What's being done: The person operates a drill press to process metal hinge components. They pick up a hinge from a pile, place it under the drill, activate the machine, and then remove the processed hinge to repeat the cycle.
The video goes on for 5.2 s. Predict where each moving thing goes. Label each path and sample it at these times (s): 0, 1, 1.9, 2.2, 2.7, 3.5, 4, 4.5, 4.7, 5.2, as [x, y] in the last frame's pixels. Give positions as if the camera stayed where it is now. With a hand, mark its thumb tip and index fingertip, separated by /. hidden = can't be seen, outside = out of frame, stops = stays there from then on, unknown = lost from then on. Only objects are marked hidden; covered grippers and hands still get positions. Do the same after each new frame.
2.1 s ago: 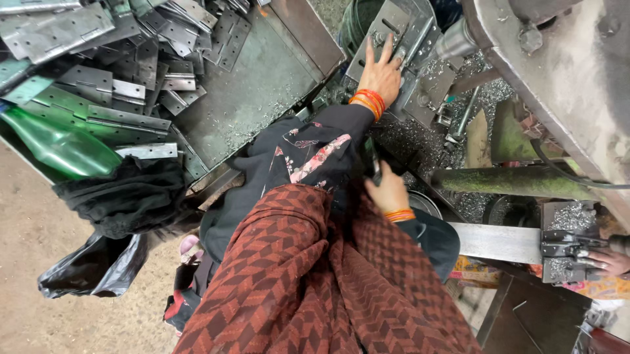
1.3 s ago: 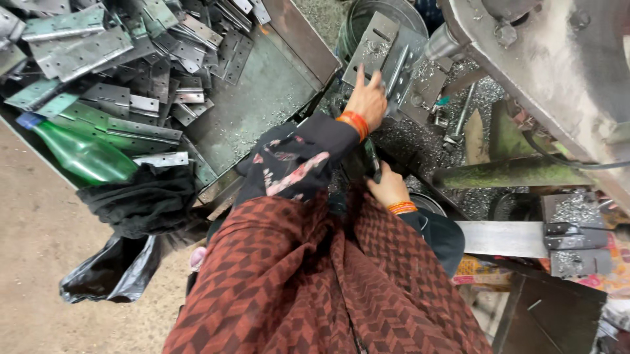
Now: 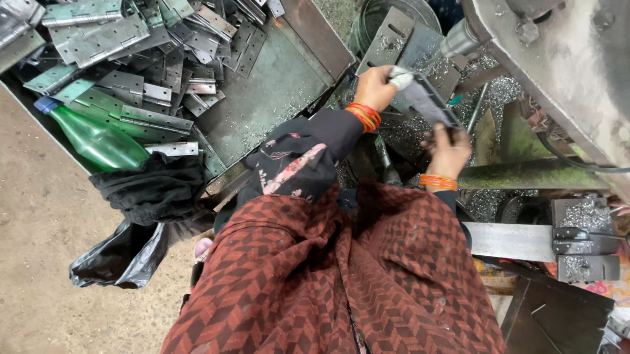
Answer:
steel hinge: [425, 98] [405, 86] [408, 73] [412, 70] [415, 65] [419, 56] [427, 45] [423, 39] stops
steel hinge: [204, 101] [204, 101] [204, 101] [204, 101] [204, 101] [204, 101] [204, 101] [204, 101] [204, 101] [203, 87]
bent metal lever handle: [387, 165] [385, 163] [377, 165] [383, 163] [373, 167] [371, 169] [379, 164] [372, 163] [376, 158] [376, 155]
left hand: [407, 77]/[403, 69] [390, 104]/[390, 92] [396, 87]/[392, 86] [397, 87]/[394, 85] [399, 85]/[400, 77] [405, 88]/[400, 82] [408, 77]/[402, 75] [395, 78]/[391, 60] [313, 78]/[313, 59] [223, 95]/[223, 88]
right hand: [441, 125]/[445, 122] [378, 177]/[397, 156] [370, 176]/[386, 160] [375, 174]/[392, 155] [359, 184]/[379, 169] [361, 181]/[379, 166] [367, 181]/[384, 162] [362, 179]/[376, 164] [370, 172]/[383, 159] [368, 172]/[382, 156]

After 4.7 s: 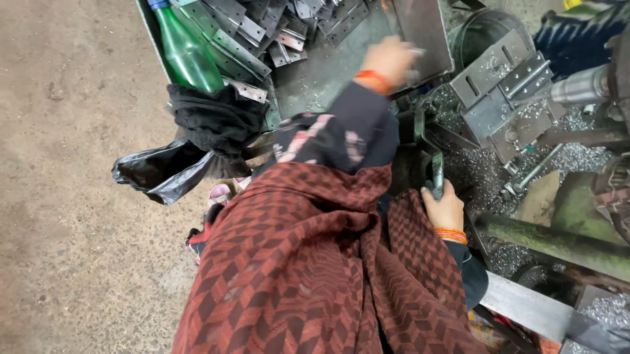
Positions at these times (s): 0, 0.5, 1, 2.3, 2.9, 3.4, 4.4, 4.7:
steel hinge: [287, 54] [297, 44] [313, 55] [495, 111] [516, 103] [521, 95] [530, 86] [536, 82]
shiny steel hinge: [292, 35] [292, 35] [318, 35] [355, 55] stops
bent metal lever handle: [436, 177] [437, 175] [438, 174] [438, 176] [437, 177] [424, 181] [442, 181] [419, 184]
left hand: [409, 75]/[417, 56] [311, 59]/[314, 52] [337, 72]/[342, 63] [477, 129]/[474, 121] [491, 119]/[488, 113] [490, 114]/[488, 109] [498, 109]/[491, 104] [503, 104]/[498, 98]
right hand: [424, 189]/[441, 181] [423, 188]/[442, 178] [424, 185]/[442, 176] [426, 190]/[449, 179] [418, 189]/[443, 178] [404, 193]/[426, 186] [430, 189]/[449, 178] [402, 193]/[428, 183]

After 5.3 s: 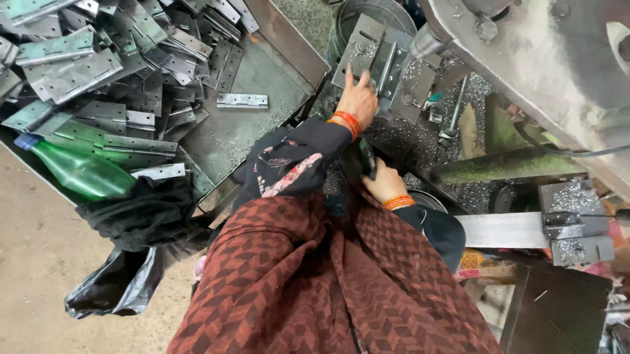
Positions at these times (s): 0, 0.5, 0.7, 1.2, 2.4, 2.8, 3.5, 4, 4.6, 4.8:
steel hinge: [386, 72] [379, 84] [381, 84] [378, 84] [408, 113] [381, 100] [380, 83] [379, 81] [381, 76] [382, 73]
bent metal lever handle: [368, 159] [368, 160] [370, 161] [370, 162] [373, 172] [373, 172] [359, 170] [368, 162] [368, 164] [364, 166]
left hand: [373, 103]/[365, 101] [371, 114]/[368, 106] [368, 110]/[366, 103] [365, 115]/[362, 108] [389, 98]/[385, 90] [358, 93]/[361, 69] [364, 105]/[364, 102] [370, 103]/[368, 101] [374, 98]/[371, 95] [375, 98]/[371, 96]
right hand: [364, 176]/[377, 160] [364, 175]/[376, 157] [365, 176]/[376, 159] [364, 176]/[375, 158] [419, 132]/[426, 124] [390, 131]/[393, 117] [350, 189]/[367, 166] [364, 178]/[378, 161] [364, 179]/[377, 164] [358, 185]/[373, 167]

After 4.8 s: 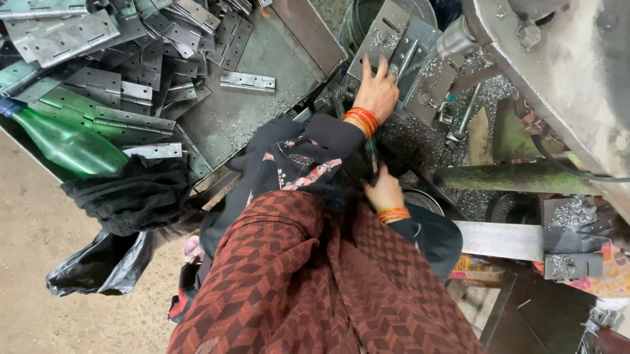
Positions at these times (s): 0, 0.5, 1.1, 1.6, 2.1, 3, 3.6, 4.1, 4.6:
steel hinge: [403, 67] [404, 64] [411, 56] [408, 53] [416, 43] [419, 31] stops
shiny steel hinge: [248, 82] [248, 82] [248, 82] [248, 82] [248, 82] [250, 81] [253, 99] [362, 38] [400, 87]
left hand: [392, 93]/[387, 90] [391, 90]/[388, 88] [391, 84]/[390, 82] [394, 92]/[389, 87] [400, 78]/[394, 70] [251, 88]/[255, 79] [251, 110]/[256, 92] [362, 57]/[353, 40] [380, 128]/[380, 108]

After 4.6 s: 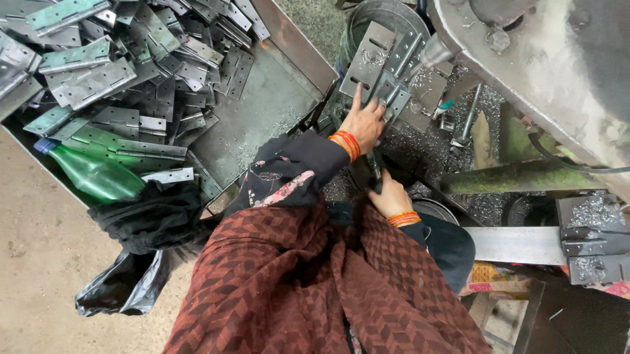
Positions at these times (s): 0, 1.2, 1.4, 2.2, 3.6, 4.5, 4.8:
shiny steel hinge: [387, 100] [384, 81] [390, 78] [391, 79] [400, 55] [388, 98] [401, 117]
bent metal lever handle: [375, 173] [368, 175] [367, 180] [364, 185] [361, 182] [374, 170] [379, 175]
left hand: [376, 140]/[375, 122] [381, 103]/[377, 101] [384, 104]/[377, 97] [384, 104]/[380, 100] [387, 87]/[384, 81] [377, 118]/[375, 113] [383, 98]/[381, 86]
right hand: [369, 189]/[384, 169] [362, 192]/[378, 172] [357, 197]/[373, 180] [356, 198]/[374, 180] [353, 199]/[369, 183] [368, 183]/[381, 166] [406, 150]/[419, 134]

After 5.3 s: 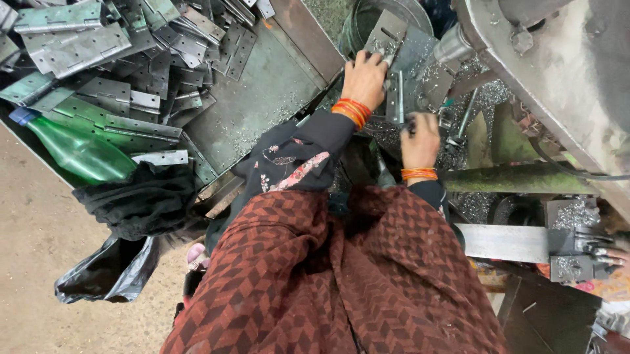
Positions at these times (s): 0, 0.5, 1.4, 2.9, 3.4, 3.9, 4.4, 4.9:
shiny steel hinge: [401, 96] [400, 80] [404, 64] [421, 48] [411, 44] stops
dark steel hinge: [234, 51] [234, 51] [234, 51] [234, 51] [234, 51] [239, 48] [238, 65] [258, 112]
bent metal lever handle: [382, 167] [383, 159] [367, 168] [366, 175] [376, 161] stops
left hand: [378, 88]/[386, 65] [383, 103]/[383, 95] [394, 91]/[389, 86] [405, 79]/[400, 74] [359, 64]/[350, 52] [263, 78]/[247, 64] [262, 95]/[252, 84] [256, 122]/[241, 102]
right hand: [407, 133]/[412, 119] [377, 169]/[392, 149] [358, 185]/[377, 168] [357, 191]/[375, 174] [369, 176]/[382, 160] stops

